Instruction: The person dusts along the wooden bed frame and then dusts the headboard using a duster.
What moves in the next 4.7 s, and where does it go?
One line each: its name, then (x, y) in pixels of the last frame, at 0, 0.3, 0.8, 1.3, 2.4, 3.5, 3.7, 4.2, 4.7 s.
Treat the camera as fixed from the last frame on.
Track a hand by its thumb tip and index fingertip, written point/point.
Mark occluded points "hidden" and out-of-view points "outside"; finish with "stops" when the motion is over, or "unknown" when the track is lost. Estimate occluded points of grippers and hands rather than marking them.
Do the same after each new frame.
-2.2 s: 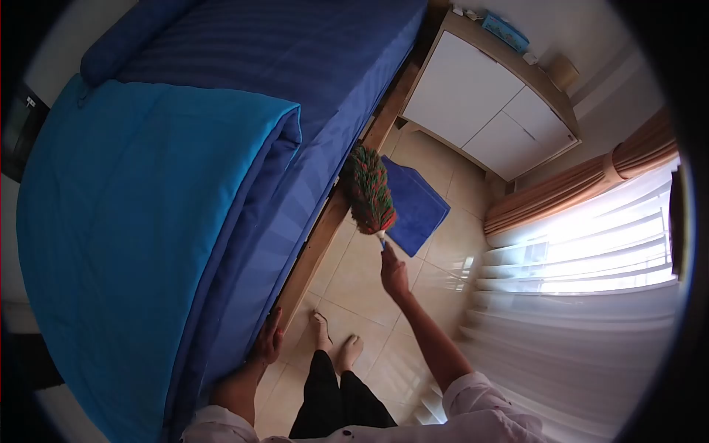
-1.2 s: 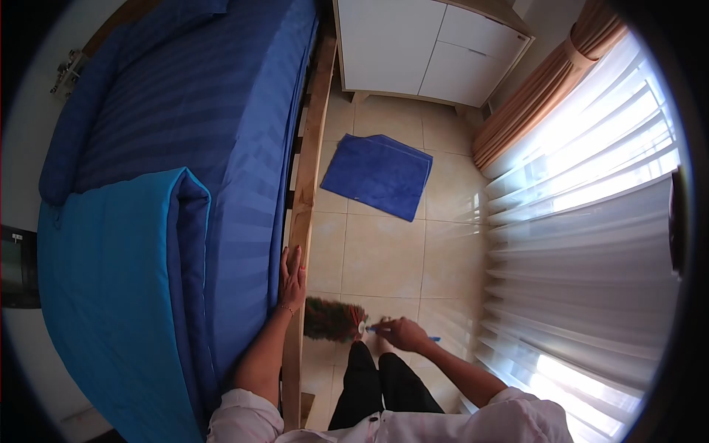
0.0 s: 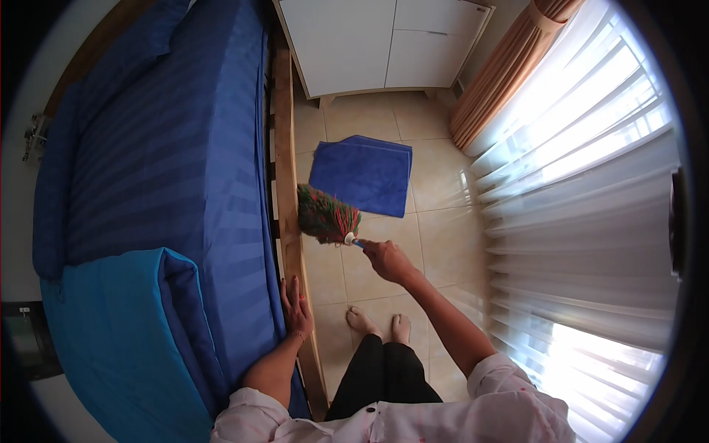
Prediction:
green and red feather duster with blue handle: (337, 224) (349, 335) (324, 207) (333, 318) (336, 187) (299, 162) (309, 229) (305, 186) (308, 220)
right hand: (368, 250)/(361, 240) (379, 340)/(381, 339) (355, 237)/(352, 231) (357, 319)/(359, 321) (365, 242)/(363, 227) (323, 209)/(322, 195) (347, 283)/(343, 264) (349, 230)/(344, 214) (347, 273)/(344, 252)

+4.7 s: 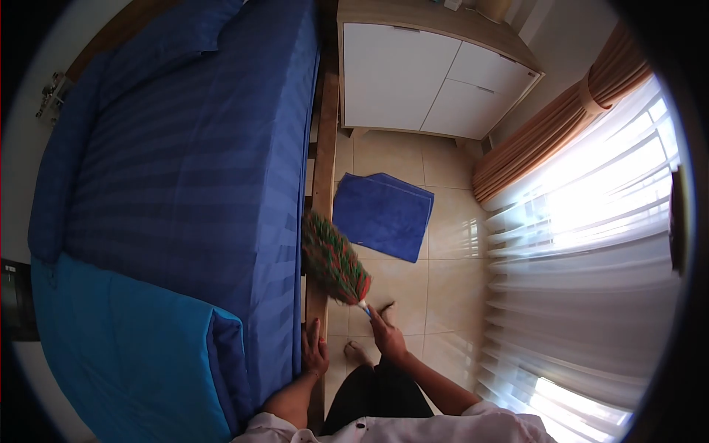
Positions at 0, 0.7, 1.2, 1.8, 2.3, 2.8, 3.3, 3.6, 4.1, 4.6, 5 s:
green and red feather duster with blue handle: (341, 269) (344, 172) (348, 282) (352, 362) (366, 261) (362, 346) (357, 247) (356, 369) (362, 212) (355, 360) (360, 234)
right hand: (372, 325)/(373, 306) (371, 218)/(370, 204) (392, 328)/(389, 311) (376, 379)/(373, 382) (381, 300)/(378, 293) (396, 372)/(389, 365) (373, 288)/(371, 283) (385, 383)/(381, 382) (377, 252)/(375, 245) (387, 373)/(382, 372) (373, 279)/(372, 272)

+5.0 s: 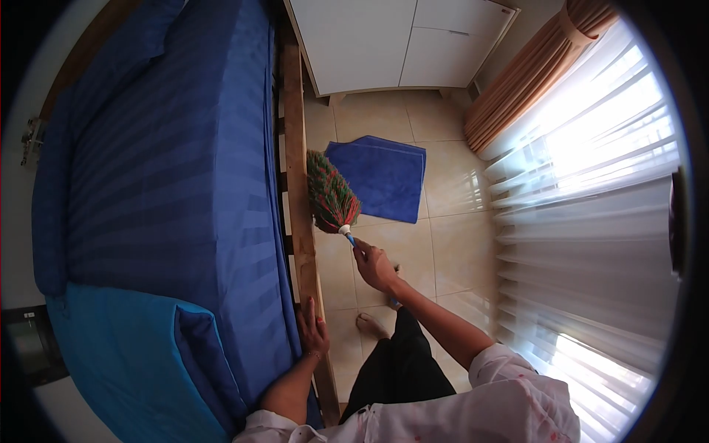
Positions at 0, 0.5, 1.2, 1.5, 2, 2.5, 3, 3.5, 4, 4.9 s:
green and red feather duster with blue handle: (335, 203) (368, 289) (304, 216) (305, 273) (313, 221) (337, 291) (331, 309) (325, 265) (338, 303) (315, 246)
left hand: (321, 320)/(311, 301) (319, 322)/(310, 302) (319, 322)/(311, 303) (319, 323)/(309, 304) (319, 323)/(310, 303) (320, 325)/(299, 310) (315, 328)/(291, 317) (330, 360)/(299, 353) (330, 361)/(301, 353) (338, 372)/(316, 352)
right hand: (356, 248)/(354, 241) (398, 334)/(395, 321) (338, 195)/(336, 192) (333, 296)/(335, 293) (358, 211)/(353, 210) (400, 305)/(389, 294) (390, 338)/(380, 326) (384, 291)/(376, 281) (399, 318)/(387, 308) (366, 278)/(360, 266)

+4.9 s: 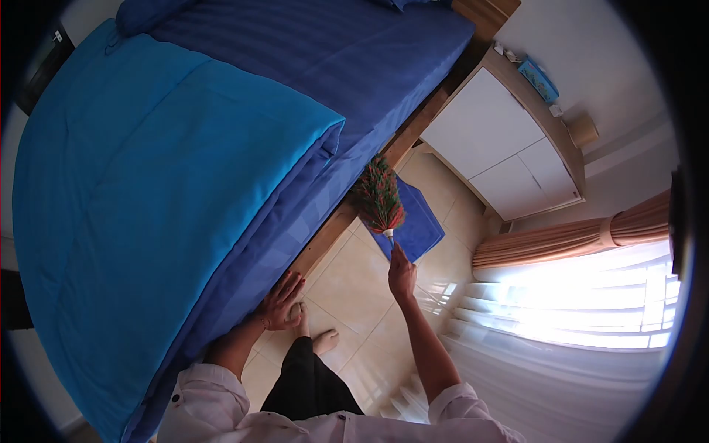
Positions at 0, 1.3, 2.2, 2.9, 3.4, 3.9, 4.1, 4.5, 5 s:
green and red feather duster with blue handle: (382, 205) (364, 263) (373, 253) (401, 229) (368, 263) (333, 290) (376, 232) (368, 241) (421, 181)
left hand: (300, 313)/(303, 280) (308, 295)/(316, 271) (355, 255)/(347, 225) stops
right hand: (395, 255)/(397, 244) (381, 321)/(383, 311) (362, 290)/(356, 287) (386, 265)/(382, 264) (363, 284)/(360, 285) (330, 306)/(327, 308) (363, 252)/(359, 253) (356, 267)/(352, 270) (405, 207)/(401, 206)

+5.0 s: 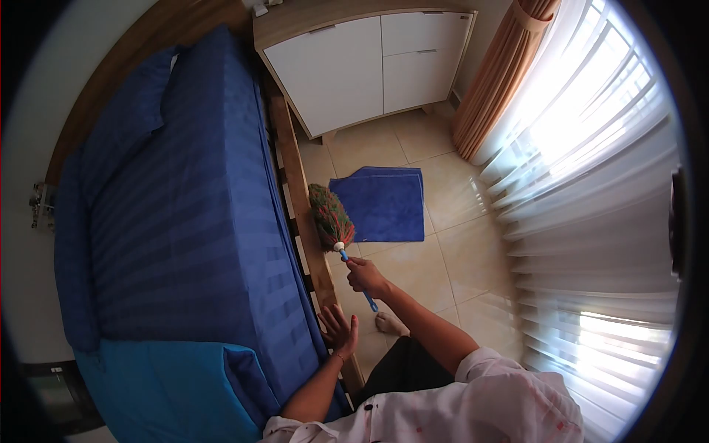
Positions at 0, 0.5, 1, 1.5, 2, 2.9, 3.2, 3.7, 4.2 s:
green and red feather duster with blue handle: (333, 226) (343, 266) (356, 312) (348, 278) (352, 289) (329, 221) (358, 301) (347, 270) (334, 230)
right hand: (347, 261)/(343, 265) (355, 297)/(352, 302) (363, 331)/(363, 336) (361, 306)/(355, 310) (412, 298)/(403, 289) (389, 224)/(379, 216) (419, 278)/(400, 274) (405, 263)/(388, 259) (391, 220)/(373, 215)

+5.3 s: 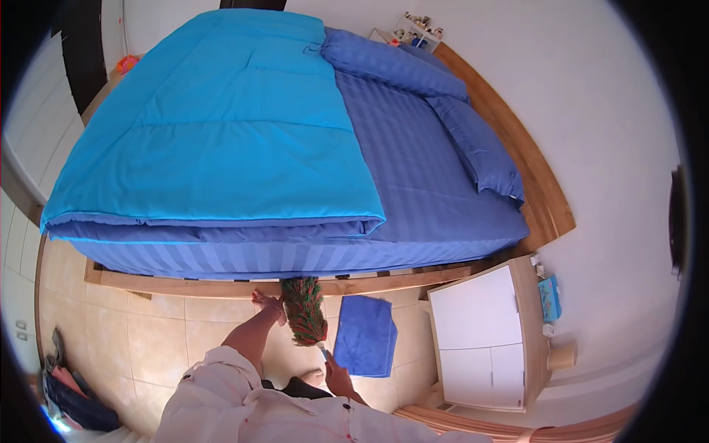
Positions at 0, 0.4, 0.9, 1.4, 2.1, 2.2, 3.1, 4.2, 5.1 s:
green and red feather duster with blue handle: (307, 318) (370, 307) (332, 309) (340, 310) (376, 308) (396, 304) (450, 299) (396, 304) (393, 309)
left hand: (284, 300)/(267, 292) (288, 304)/(263, 292) (277, 318)/(286, 290) (278, 325)/(285, 293) (334, 316)/(331, 286) (336, 318)/(332, 287) (334, 319)/(332, 289) stops
right hand: (326, 364)/(329, 350) (366, 346)/(372, 337) (356, 354)/(361, 338) (363, 350)/(363, 336) (399, 342)/(398, 329) (417, 333)/(416, 322) (443, 332)/(448, 323) (400, 316)/(403, 318) (402, 334)/(398, 327)

